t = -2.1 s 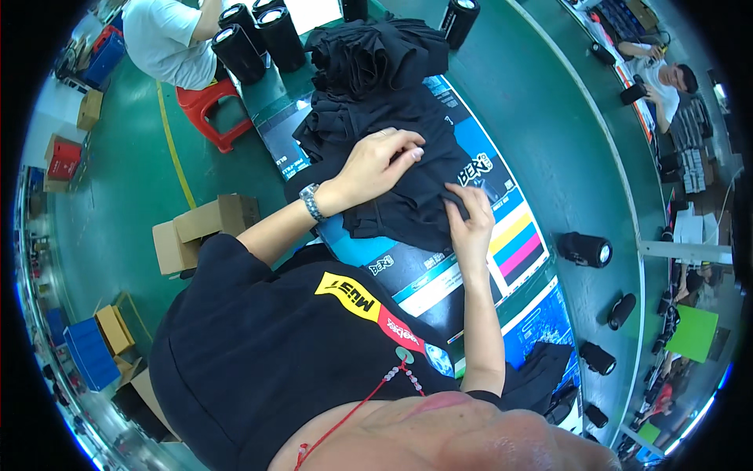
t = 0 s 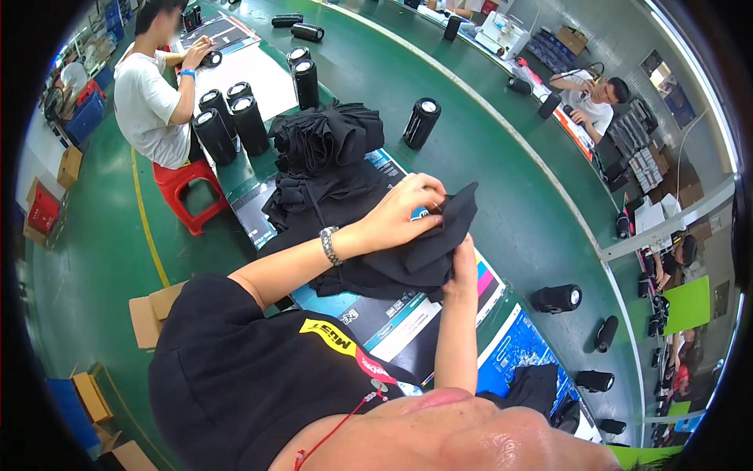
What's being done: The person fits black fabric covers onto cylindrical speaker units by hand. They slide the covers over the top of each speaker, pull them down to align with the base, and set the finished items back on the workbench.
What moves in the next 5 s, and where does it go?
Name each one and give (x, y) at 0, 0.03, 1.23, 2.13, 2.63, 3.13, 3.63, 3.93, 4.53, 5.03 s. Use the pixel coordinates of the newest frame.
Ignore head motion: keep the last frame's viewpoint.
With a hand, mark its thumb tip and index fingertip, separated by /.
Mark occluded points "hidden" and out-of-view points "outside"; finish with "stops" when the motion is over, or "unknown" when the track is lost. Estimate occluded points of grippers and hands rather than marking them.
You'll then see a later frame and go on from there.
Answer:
black cylindrical speaker: (421, 122) (421, 122) (421, 122) (479, 186) (477, 188) (490, 198) (492, 200) (494, 199) (517, 201) (511, 208)
black fabric cover: (445, 230) (448, 227) (436, 160) (475, 174) (479, 176) (491, 204) (478, 216) (477, 210) (506, 190) (502, 198)
black fabric cover: hidden hidden (434, 202) (486, 223) stops
left hand: (437, 218)/(442, 207) (436, 214)/(439, 202) (433, 133)/(437, 135) (467, 152)/(468, 155) (491, 153)/(487, 164) (495, 186)/(498, 193) (484, 189)/(478, 188) (485, 184)/(482, 182) (500, 168)/(495, 175) (517, 193)/(514, 184)
right hand: (456, 221)/(442, 210) (455, 219)/(440, 208) (458, 162)/(459, 159) (490, 170)/(488, 174) (493, 184)/(489, 189) (510, 208)/(505, 213) (499, 217)/(497, 220) (495, 215)/(496, 217) (522, 206)/(500, 207) (482, 210)/(507, 206)

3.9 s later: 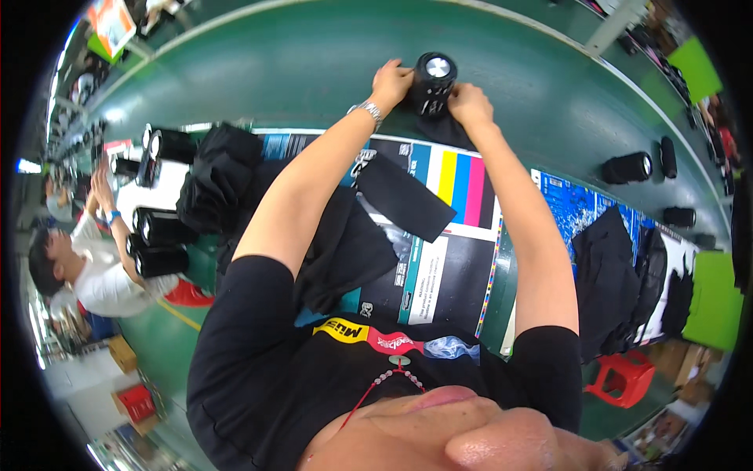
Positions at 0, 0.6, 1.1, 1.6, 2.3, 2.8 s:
black cylindrical speaker: (433, 85) (447, 80) (443, 94) (468, 95) (472, 95) (499, 107)
black fabric cover: (431, 101) (437, 68) (437, 79) (460, 86) (473, 78) (491, 122)
left hand: (419, 71)/(416, 70) (409, 52)/(414, 60) (450, 63)/(441, 53) (470, 68)/(456, 61) (443, 37)/(461, 52) (473, 71)/(491, 91)
right hand: (453, 95)/(456, 95) (467, 72)/(447, 87) (423, 110)/(451, 82) (441, 85)/(465, 82) (495, 64)/(484, 81) (506, 106)/(506, 95)

